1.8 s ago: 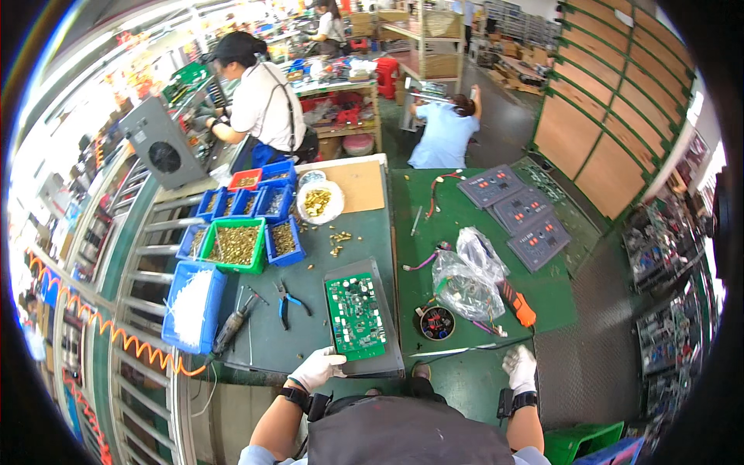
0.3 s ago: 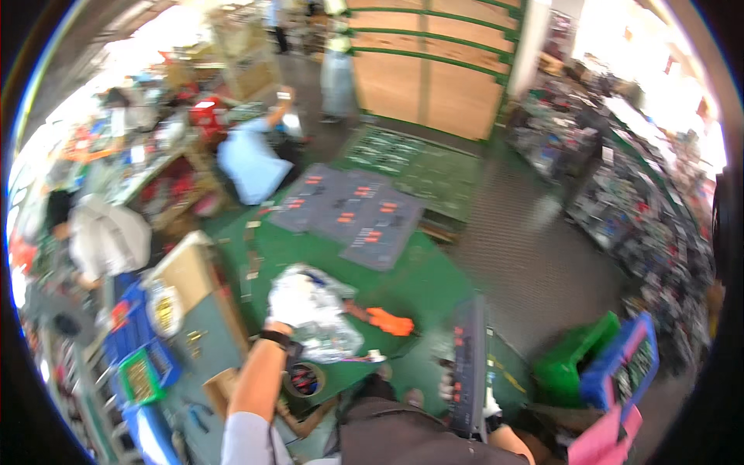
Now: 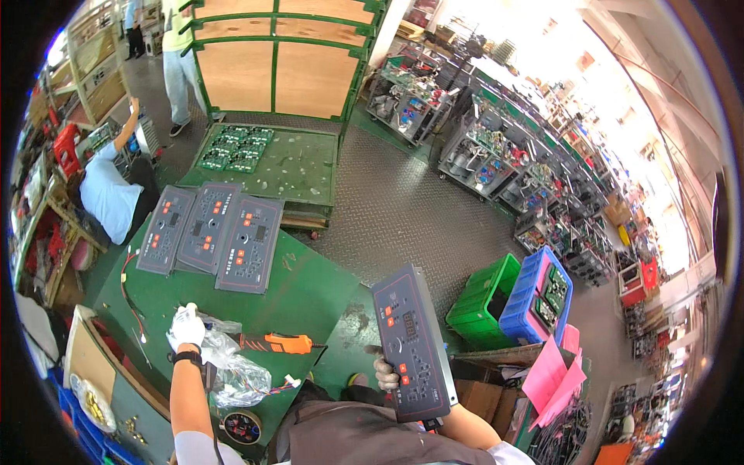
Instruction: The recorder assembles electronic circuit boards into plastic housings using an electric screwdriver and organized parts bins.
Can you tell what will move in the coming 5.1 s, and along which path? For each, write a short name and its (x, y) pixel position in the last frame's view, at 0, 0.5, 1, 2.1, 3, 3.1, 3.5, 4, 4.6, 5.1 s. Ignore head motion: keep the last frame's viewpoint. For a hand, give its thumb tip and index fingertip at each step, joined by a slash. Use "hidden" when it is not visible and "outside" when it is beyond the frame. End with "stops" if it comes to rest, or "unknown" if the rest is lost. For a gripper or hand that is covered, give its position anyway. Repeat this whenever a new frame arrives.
gray control panel with mounted circuit board: (413, 343) (418, 298) (422, 288) (411, 327) (407, 335) (407, 335) (410, 335) (412, 335) stops
left hand: (194, 319)/(192, 310) (208, 324)/(204, 321) (205, 317)/(201, 313) (398, 350)/(395, 330) (394, 353)/(391, 334) (394, 353)/(391, 334) (396, 353)/(395, 335) (401, 349)/(400, 335) (415, 352)/(409, 337) (411, 357)/(407, 337)
right hand: (396, 353)/(373, 354) (294, 251)/(273, 260) (321, 267)/(309, 275) (435, 320)/(400, 348) (430, 326)/(392, 352) (431, 326)/(390, 352) (435, 326)/(394, 351) (435, 326)/(400, 354) (440, 329)/(409, 353) (435, 328)/(398, 358)

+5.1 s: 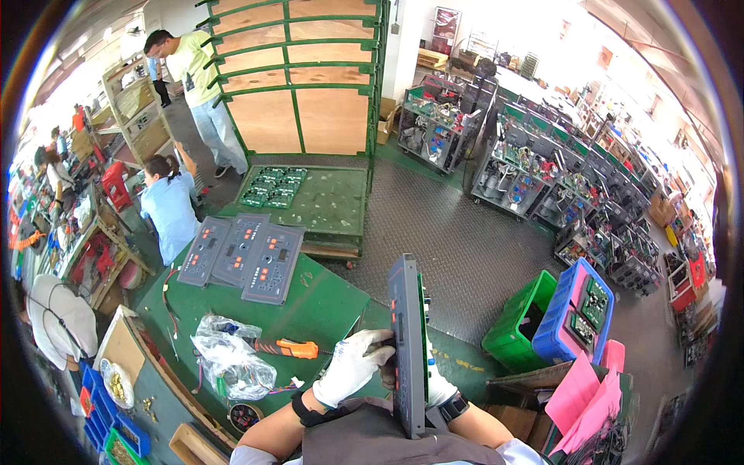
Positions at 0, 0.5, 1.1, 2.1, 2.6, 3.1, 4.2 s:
gray control panel with mounted circuit board: (409, 344) (425, 336) (516, 311) (572, 358) (562, 364) (555, 363) hidden
left hand: (388, 352)/(388, 334) (408, 332)/(402, 321) (524, 312)/(525, 304) (532, 258)/(526, 263) (515, 288)/(507, 292) (462, 313)/(453, 319) (359, 273)/(360, 282)
right hand: (424, 332)/(385, 358) (448, 339)/(422, 335) (540, 317)/(524, 309) (577, 354)/(576, 360) (568, 364)/(564, 371) (557, 381)/(562, 390) (440, 226)/(444, 227)

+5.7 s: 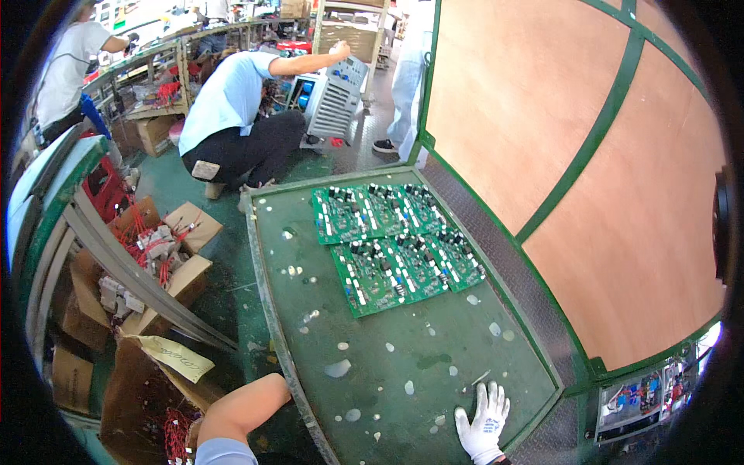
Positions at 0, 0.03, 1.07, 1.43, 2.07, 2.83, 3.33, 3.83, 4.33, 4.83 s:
green circuit board with digit display: hidden hidden (290, 361) (300, 375) (286, 412) hidden hidden hidden hidden hidden
left hand: (340, 356)/(350, 341) (338, 355)/(348, 339) (306, 397)/(313, 375) (282, 368)/(281, 363) (248, 415)/(255, 409) unknown
right hand: (457, 415)/(483, 389) (457, 415)/(483, 389) (468, 408)/(488, 381) stops

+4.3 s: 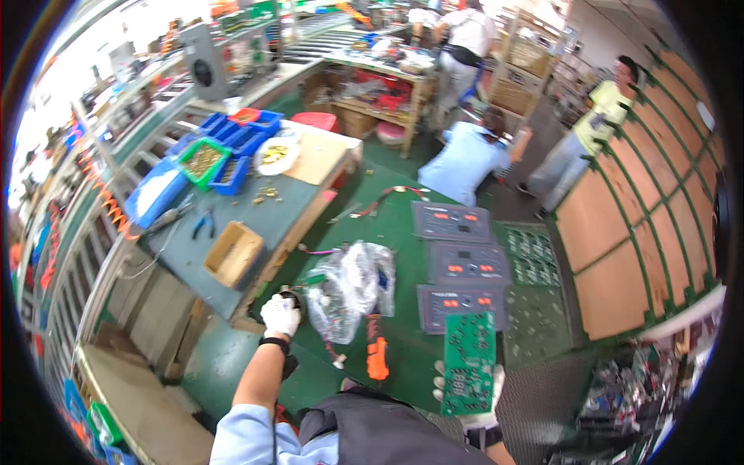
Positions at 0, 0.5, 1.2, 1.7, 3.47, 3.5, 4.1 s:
green circuit board with digit display: (468, 363) (482, 347) (488, 352) hidden (489, 352) stops
left hand: (293, 309)/(288, 307) (281, 306)/(277, 304) (281, 310)/(278, 307) (338, 408)/(345, 407) (425, 384)/(442, 375) stops
right hand: (505, 362)/(454, 354) (510, 346)/(468, 331) (523, 356)/(472, 337) unknown

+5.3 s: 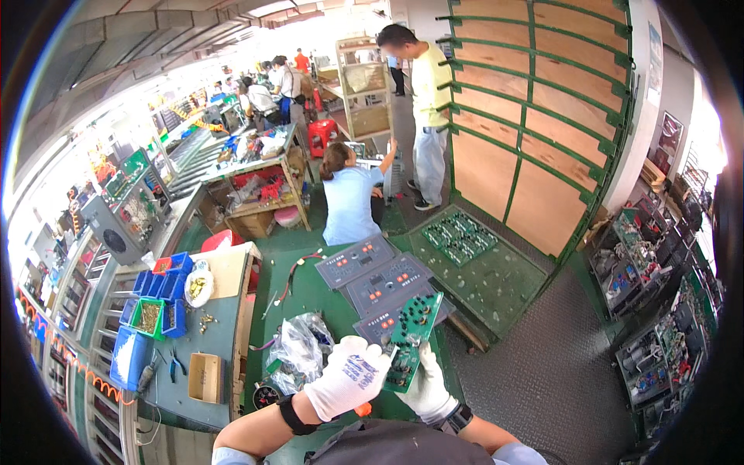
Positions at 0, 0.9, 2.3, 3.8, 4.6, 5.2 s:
green circuit board with digit display: (409, 341) (398, 353) (448, 362) (508, 334) (325, 344) (279, 373)
gray faceplate with orange buttons: (387, 320) (387, 320) (387, 320) (366, 329) (156, 371) (189, 412)
left hand: (376, 372)/(376, 368) (380, 378)/(377, 368) (334, 406)/(318, 403) (354, 346)/(350, 349) (258, 421)/(261, 415) (268, 420)/(287, 419)
right hand: (427, 344)/(404, 332) (424, 353)/(387, 346) (485, 364)/(436, 352) (535, 345)/(503, 330) (344, 335)/(300, 325) (312, 379)/(272, 378)

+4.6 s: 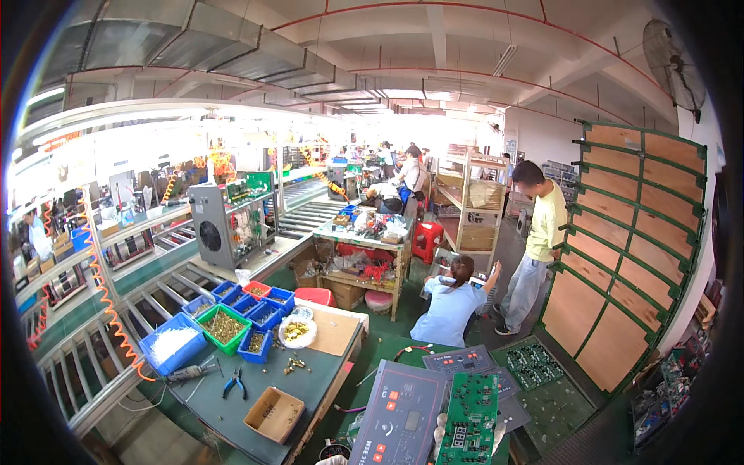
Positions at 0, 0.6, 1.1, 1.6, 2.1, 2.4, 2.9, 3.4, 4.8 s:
green circuit board with digit display: (468, 418) (430, 436) (441, 443) (443, 401) (418, 408) (422, 411) (419, 422) (400, 445) (421, 452)
gray faceplate with orange buttons: (398, 416) (382, 457) outside (291, 461) outside outside outside outside (318, 454)
left hand: outside outside (346, 431)/(365, 446) (313, 430)/(325, 448) (333, 424)/(342, 442) (348, 426)/(354, 444) (363, 429)/(358, 444) (343, 425)/(349, 439) (337, 430)/(348, 442)
right hand: (488, 413)/(450, 400) (457, 443)/(420, 439) (470, 447)/(427, 436) (445, 422)/(441, 383) (420, 428)/(409, 393) (427, 433)/(424, 397) (491, 433)/(450, 397) (468, 444)/(419, 430) (441, 464)/(398, 459)

